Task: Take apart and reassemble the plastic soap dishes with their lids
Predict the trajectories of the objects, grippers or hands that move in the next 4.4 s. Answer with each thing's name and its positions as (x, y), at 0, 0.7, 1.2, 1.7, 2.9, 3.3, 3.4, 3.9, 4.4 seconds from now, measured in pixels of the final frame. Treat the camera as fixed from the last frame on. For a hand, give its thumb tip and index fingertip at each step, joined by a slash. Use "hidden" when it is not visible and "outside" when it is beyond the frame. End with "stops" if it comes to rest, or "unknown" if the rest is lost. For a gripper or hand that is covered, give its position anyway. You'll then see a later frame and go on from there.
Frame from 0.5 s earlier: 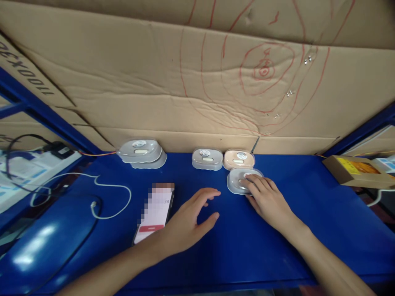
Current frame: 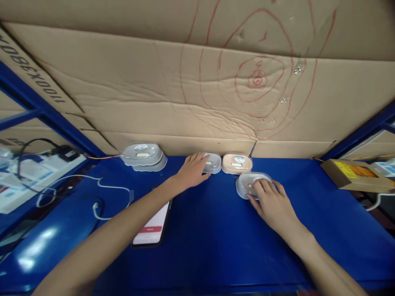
clear soap dish lid with sticker: (253, 182) (269, 168) stops
gray slotted soap dish tray: (252, 186) (268, 171) stops
cream soap dish base: (252, 187) (260, 178) (266, 172) stops
clear soap dish lid with sticker: (209, 160) (221, 203) (223, 209) (231, 187) (232, 182) stops
gray slotted soap dish tray: (209, 164) (221, 207) (223, 216) (230, 233) (237, 210) (233, 207) stops
cream soap dish base: (209, 164) (221, 207) (222, 216) (229, 231) (228, 237) (232, 263) (231, 257) (230, 254) (228, 247)
left hand: (208, 172)/(212, 158) (210, 224)/(223, 202) (217, 238)/(212, 194) (223, 261)/(222, 209) (224, 266)/(217, 205) outside/(236, 246) outside/(235, 242) (221, 292)/(227, 242) (213, 244)/(214, 249)
right hand: (252, 193)/(253, 188) (259, 181)/(256, 167) (230, 227)/(223, 200) (233, 200)/(232, 183) (241, 226)/(231, 206) (240, 224)/(229, 208) (239, 224)/(227, 209) (237, 217)/(228, 209) (239, 234)/(249, 235)

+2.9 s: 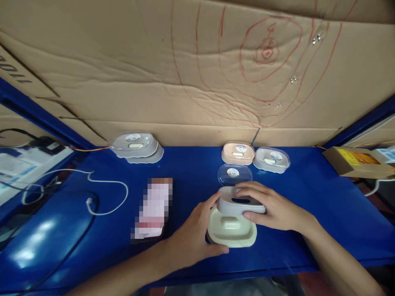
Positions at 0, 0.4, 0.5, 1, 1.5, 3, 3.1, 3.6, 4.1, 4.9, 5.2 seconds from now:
clear soap dish lid with sticker: (235, 173) (235, 173) (235, 173) (235, 173) (235, 173) (235, 173) (235, 173) (235, 173) (233, 172) (217, 201) (216, 204)
gray slotted soap dish tray: (241, 201) (236, 198) (236, 198) (235, 197) (235, 198) (233, 196) (234, 198) (220, 222) (221, 218) (217, 209) (216, 211)
cream soap dish base: (232, 228) (238, 252) (236, 247) (234, 243) (234, 239) (228, 248) (227, 248) (219, 227) (221, 216) (215, 208) (215, 210)
left hand: (229, 255)/(220, 195) (230, 287)/(240, 236) (229, 283)/(238, 232) (226, 278)/(231, 231) (217, 236)/(218, 240) (219, 212)/(240, 239) (218, 211)/(239, 237) (207, 196)/(231, 208) (210, 198)/(225, 204) (200, 188)/(224, 195) (199, 188)/(224, 196)
right hand: (245, 217)/(235, 197) (244, 214)/(232, 199) (242, 214)/(230, 200) (241, 208)/(231, 201) (245, 226)/(254, 225) (233, 216)/(228, 202) (234, 215)/(230, 201) (227, 248)/(217, 229) (237, 194)/(234, 173) (237, 219)/(226, 196) (237, 222)/(224, 201)

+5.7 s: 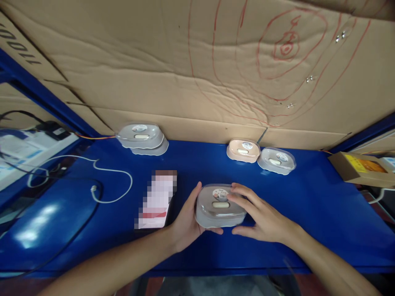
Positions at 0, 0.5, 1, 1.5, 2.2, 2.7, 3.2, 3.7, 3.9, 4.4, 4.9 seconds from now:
clear soap dish lid with sticker: (221, 201) (223, 173) (206, 151) stops
gray slotted soap dish tray: (220, 207) (223, 179) (205, 155) stops
cream soap dish base: (220, 206) (223, 179) (205, 155) stops
clear soap dish lid with sticker: (244, 148) (244, 148) (244, 148) (243, 147) (228, 197) (240, 170) (240, 151) stops
peach slotted soap dish tray: (243, 151) (243, 151) (243, 151) (242, 151) (226, 202) (226, 209) (225, 210) (224, 208) (227, 205) (246, 181) (241, 172)
cream soap dish base: (243, 152) (243, 152) (243, 152) (241, 152) (226, 201) (225, 207) (225, 208) (225, 208) (224, 211) (231, 209) (232, 217)
left hand: (204, 185)/(227, 194) (199, 182)/(226, 192) (206, 185)/(227, 200) (212, 190)/(228, 206) (208, 185)/(225, 189) (210, 189)/(228, 196) (211, 191)/(226, 196) (208, 188)/(229, 195) (206, 187)/(229, 197) (213, 194)/(226, 197) (220, 206)/(227, 203)
right hand: (235, 229)/(227, 198) (234, 196)/(233, 170) (210, 166)/(206, 152) (237, 162)/(237, 146) (231, 221)/(226, 187) (239, 181)/(235, 166) (239, 180)/(236, 180) (228, 236)/(218, 198) (229, 227)/(221, 194) (249, 196)/(243, 179) (247, 185)/(235, 177)

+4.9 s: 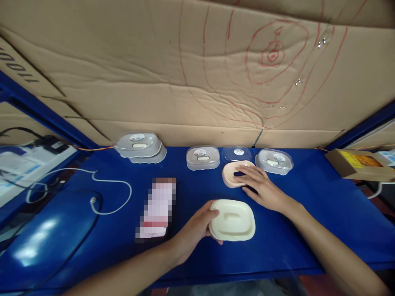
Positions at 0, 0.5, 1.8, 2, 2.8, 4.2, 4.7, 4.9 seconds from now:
clear soap dish lid with sticker: (275, 159) (275, 159) (272, 158) (273, 161) (235, 212) (266, 156) stops
gray slotted soap dish tray: (274, 163) (274, 163) (271, 162) (271, 164) (233, 218) (232, 216) (234, 220) (234, 218)
cream soap dish base: (272, 164) (272, 164) (273, 163) (273, 167) (235, 214) stops
cream soap dish base: (232, 220) (230, 214) (231, 210) stops
left hand: (220, 210)/(227, 207) (222, 216)/(222, 196) (226, 234)/(210, 250) (229, 236)/(225, 245) (210, 197)/(234, 203) (213, 197)/(226, 203) (212, 197)/(230, 204) (210, 196)/(230, 203)
right hand: (246, 187)/(234, 180) (238, 211)/(229, 196) (266, 170)/(268, 150) (267, 173)/(268, 154) (238, 244)/(229, 198) (251, 209)/(242, 175) (241, 245)/(230, 212) (241, 247)/(230, 212)

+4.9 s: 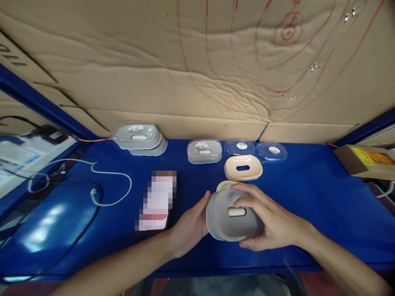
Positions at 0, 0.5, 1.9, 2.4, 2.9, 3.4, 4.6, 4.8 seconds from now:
gray slotted soap dish tray: (235, 215) (289, 170) (283, 171) stops
cream soap dish base: (235, 213) (236, 222) (280, 199) (277, 203) (296, 205) stops
cream soap dish base: (230, 186) (230, 186) (230, 186) (235, 198) (243, 200) (234, 196) (221, 203) (221, 203)
left hand: (211, 191)/(231, 199) (218, 197)/(236, 204) (223, 206)/(225, 212) (222, 221)/(233, 220) (224, 222)/(234, 217) (215, 193)/(216, 183) (208, 189)/(221, 188) (210, 189)/(223, 189)
right hand: (242, 243)/(232, 208) (285, 183)/(286, 160) (284, 219)/(268, 187) (277, 216)/(261, 189) (263, 218)/(248, 198) (248, 215)/(242, 207) (250, 207)/(247, 196) (250, 201)/(253, 197)

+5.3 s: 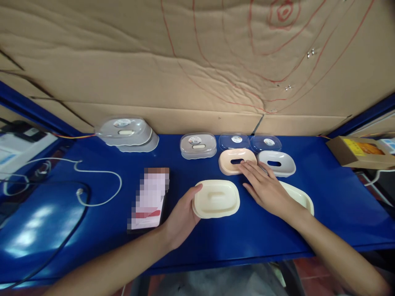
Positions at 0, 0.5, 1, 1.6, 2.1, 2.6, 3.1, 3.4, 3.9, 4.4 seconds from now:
clear soap dish lid with sticker: (235, 142) (235, 142) (235, 142) (233, 145) (236, 165) (222, 200) (222, 200) (221, 200) (234, 177) (236, 162)
peach slotted soap dish tray: (238, 162) (222, 196) (218, 200) (220, 203) (220, 203) (220, 203) (221, 203) (220, 203) (234, 181) (235, 165)
cream soap dish base: (216, 199) (217, 204) (218, 199) (220, 201) (220, 202) (220, 201) (221, 201) (220, 201) (235, 181) (235, 166)
right hand: (246, 182)/(236, 166) (236, 211)/(225, 200) (240, 204)/(230, 186) (237, 163)/(232, 150) (237, 182)/(235, 161) (236, 220)/(218, 200) (239, 218)/(224, 193) (234, 219)/(222, 193) (241, 195)/(232, 174) (236, 191)/(226, 181)

